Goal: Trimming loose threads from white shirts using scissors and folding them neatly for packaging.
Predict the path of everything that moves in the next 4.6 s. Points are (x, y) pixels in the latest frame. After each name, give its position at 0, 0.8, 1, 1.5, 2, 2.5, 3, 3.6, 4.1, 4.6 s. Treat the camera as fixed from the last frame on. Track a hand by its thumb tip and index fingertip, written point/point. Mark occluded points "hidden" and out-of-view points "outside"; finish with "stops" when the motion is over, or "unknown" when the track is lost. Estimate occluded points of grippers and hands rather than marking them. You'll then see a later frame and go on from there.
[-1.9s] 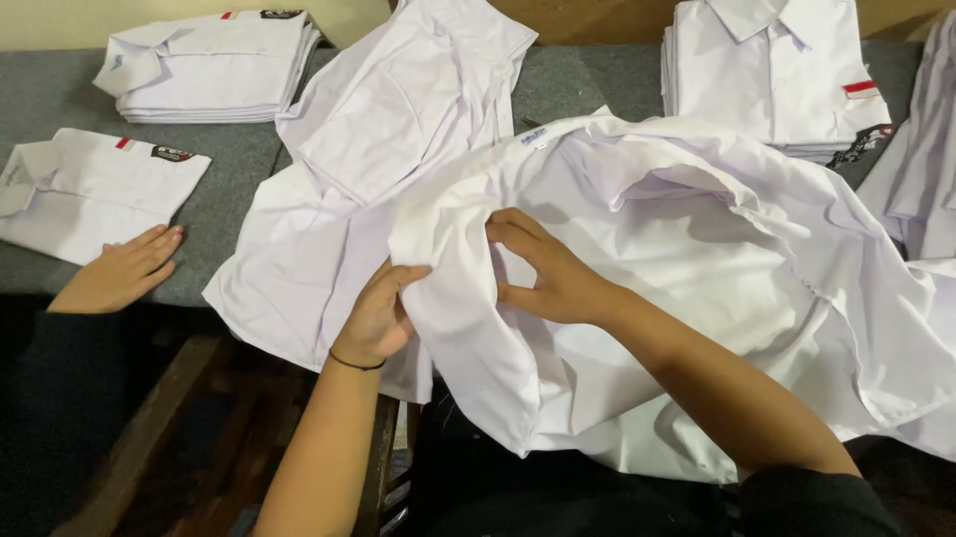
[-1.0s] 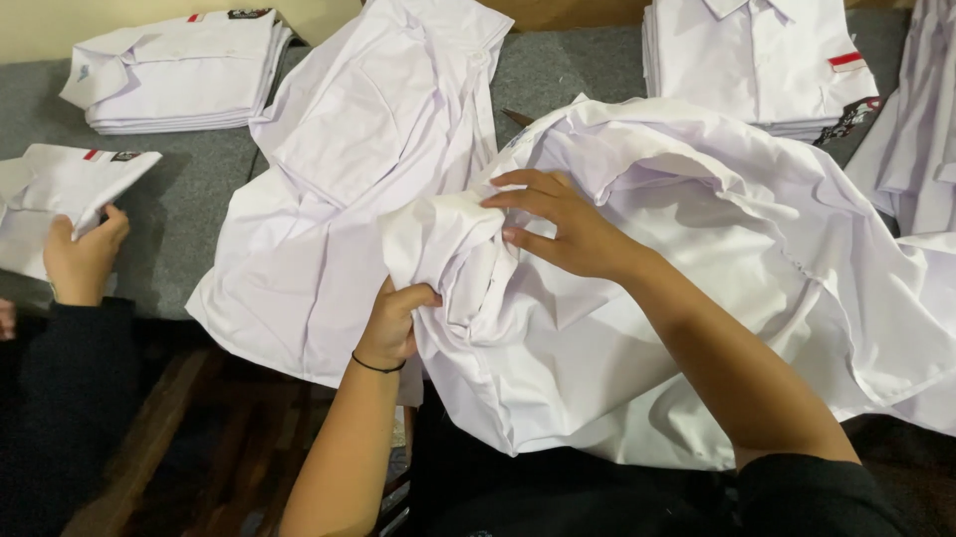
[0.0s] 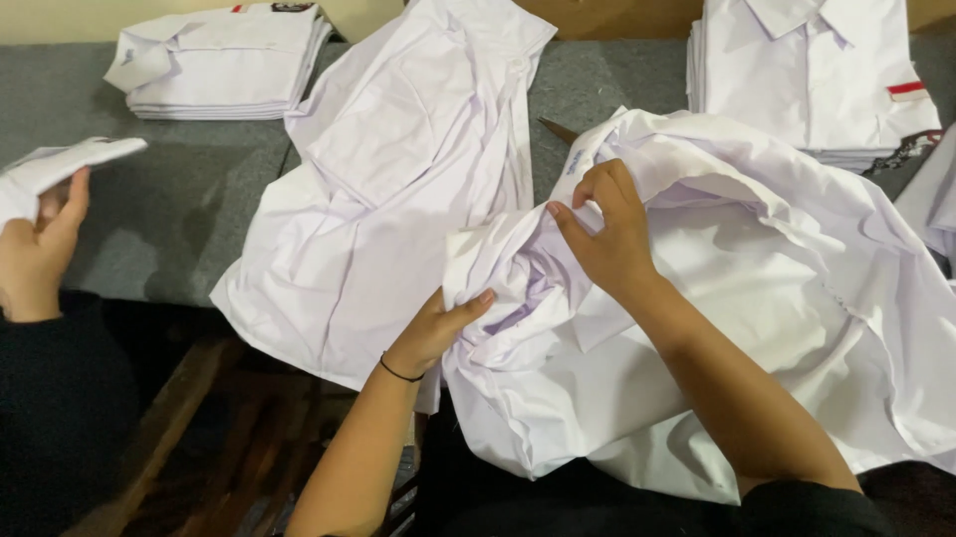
white collared shirt: (687, 286) (681, 282) (681, 280) (679, 281) (669, 279) (669, 281) (671, 284) (643, 291) (650, 289) (651, 283)
left hand: (491, 287)/(498, 260) (504, 332)/(512, 269) (508, 315)/(516, 270) (478, 295)/(512, 291) (479, 295)/(514, 291) (474, 285)/(508, 288) (463, 292)/(493, 279) (476, 297)/(487, 255) (495, 298)/(419, 252) (542, 324)/(439, 249)
right hand: (555, 199)/(578, 206) (550, 297)/(540, 276) (542, 329)/(535, 279) (563, 317)/(569, 310) (579, 326)/(591, 336) (556, 341)/(568, 334) (562, 354)/(567, 356) (521, 346)/(520, 341) (562, 273)/(555, 269) (542, 315)/(538, 297)

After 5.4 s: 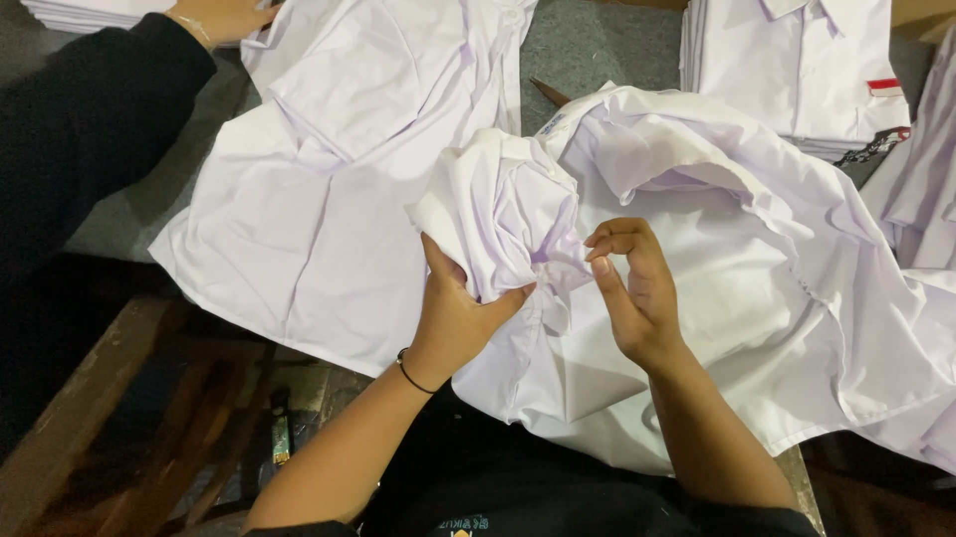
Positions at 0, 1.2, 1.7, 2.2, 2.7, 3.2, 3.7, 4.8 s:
white collared shirt: (669, 263) (673, 260) (672, 260) (680, 261) (669, 267) (655, 269) (653, 261) (648, 264)
red-handled scissors: (556, 95) (556, 95) (556, 95) (556, 95) (556, 95) (556, 95) (599, 103) (659, 1)
left hand: (531, 282)/(438, 206) (532, 273)/(450, 200) (525, 262)/(440, 206) (513, 268)/(518, 262) (456, 258)/(467, 273) (478, 254)/(469, 266) (460, 254)/(467, 258) (452, 256)/(450, 268)
right hand: (603, 259)/(591, 259) (540, 274)/(547, 266) (562, 258)/(556, 266) (534, 284)/(538, 257) (611, 105)/(613, 72) (623, 151)/(631, 147) (618, 132)/(627, 130) (649, 59)/(687, 50)

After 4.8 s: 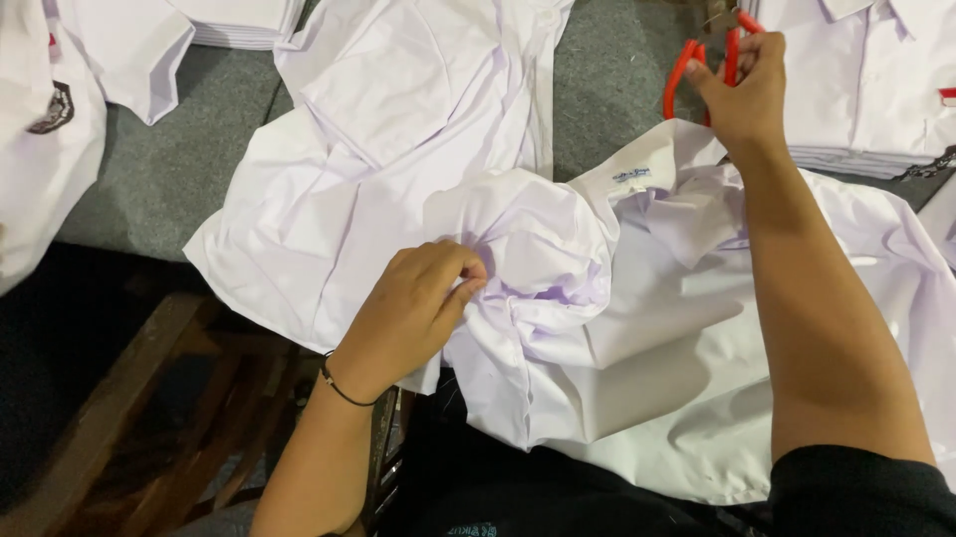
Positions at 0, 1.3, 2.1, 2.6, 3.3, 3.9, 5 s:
red-handled scissors: (720, 27) (563, 427) (563, 419) (561, 418) (569, 415) (608, 381) (604, 373)
left hand: (478, 279)/(474, 291) (471, 295)/(479, 307) (474, 295)/(476, 309) (479, 297)/(479, 308) (478, 298)/(474, 309) (472, 300)/(477, 303) (479, 304)/(488, 315)
right hand: (693, 66)/(736, 57) (583, 433)/(568, 470) (598, 420)/(564, 463) (595, 421)/(558, 458) (618, 407)/(597, 480) (597, 440)/(623, 360) (640, 407)/(680, 354)

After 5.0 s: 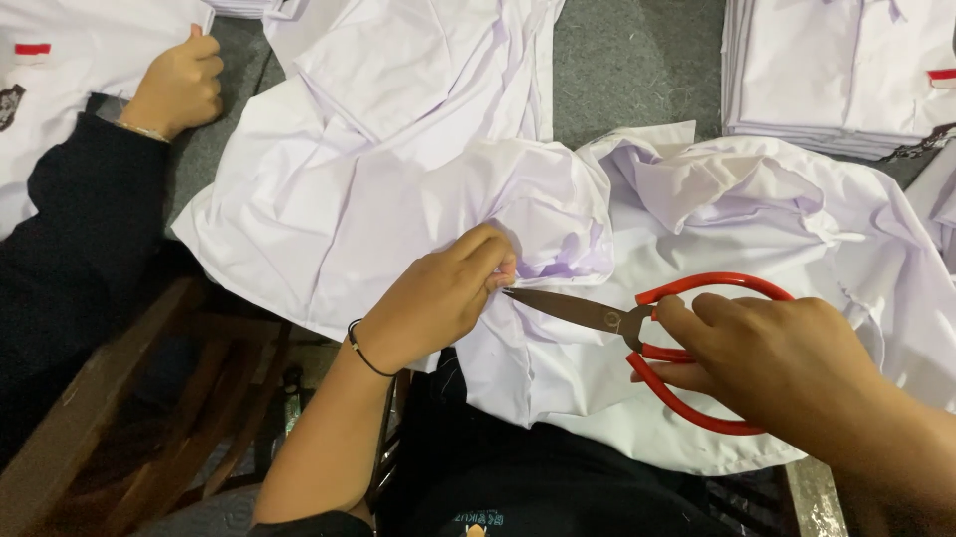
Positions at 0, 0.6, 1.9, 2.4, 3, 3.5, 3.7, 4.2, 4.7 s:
white collared shirt: (692, 268) (692, 265) (682, 269) (684, 264) (685, 264) (682, 273) (683, 278) (699, 274) (716, 272)
red-handled scissors: (630, 322) (638, 328) (647, 303) (638, 286) (625, 284) (634, 276) (670, 259) (714, 237) (753, 256)
left hand: (487, 273)/(496, 284) (480, 268)/(486, 277) (497, 269)/(491, 284) (491, 265)/(488, 284) (486, 267)/(497, 283) (469, 246)/(475, 258) (437, 248)/(434, 264) (536, 306)/(532, 285) (634, 147)/(627, 140)
right hand: (644, 374)/(684, 322) (650, 373)/(697, 330) (672, 343)/(683, 287) (655, 338)/(663, 287) (647, 323)/(679, 291) (680, 315)/(662, 255) (689, 323)/(682, 255) (721, 283)/(674, 245) (727, 302)/(707, 278)

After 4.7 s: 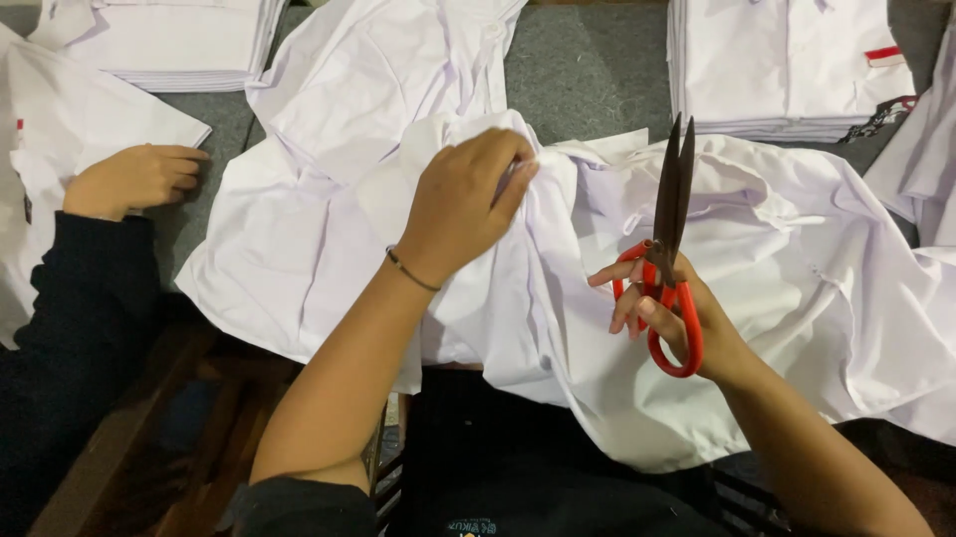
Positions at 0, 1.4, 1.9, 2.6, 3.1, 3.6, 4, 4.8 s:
red-handled scissors: (662, 254) (629, 268) (614, 258) (616, 215) (627, 221) (627, 223) (626, 225) (613, 220)
left hand: (533, 168)/(529, 162) (534, 229)/(536, 201) (528, 218)/(525, 220) (536, 224)/(536, 226) (539, 247)/(542, 247) (531, 233)/(534, 233) (538, 252)/(540, 245) (511, 220)/(505, 199)
right hand: (639, 299)/(629, 278) (592, 305)/(620, 286) (584, 303)/(612, 286) (550, 260)/(591, 238) (555, 268)/(591, 245) (555, 268)/(594, 247) (555, 268)/(590, 248) (556, 277)/(582, 249)

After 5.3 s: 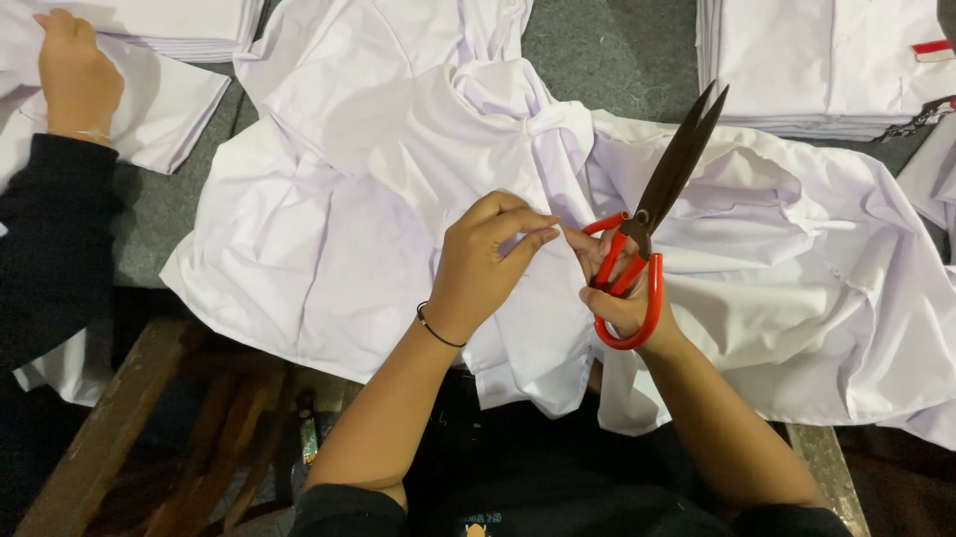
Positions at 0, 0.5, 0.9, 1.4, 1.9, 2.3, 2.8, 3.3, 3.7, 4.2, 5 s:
red-handled scissors: (638, 228) (642, 227) (641, 229) (628, 226) (617, 231) (621, 227) (640, 216) (647, 248) (600, 278) (653, 220) (699, 138)
left hand: (552, 229)/(554, 221) (545, 219)/(545, 218) (548, 224)/(546, 222) (539, 213)/(534, 192) (540, 210)/(535, 203) (527, 202)/(526, 216) (560, 265)/(558, 256) (440, 169)/(441, 170) (545, 231)/(485, 135) (499, 225)/(489, 145) (530, 356)/(532, 357)
right hand: (570, 290)/(594, 251) (571, 290)/(596, 250) (574, 290)/(598, 250) (584, 295)/(598, 254) (583, 304)/(590, 264) (575, 302)/(586, 252) (564, 312)/(589, 260) (570, 319)/(578, 252) (551, 307)/(580, 277) (592, 257)/(632, 233) (665, 175)/(691, 164)

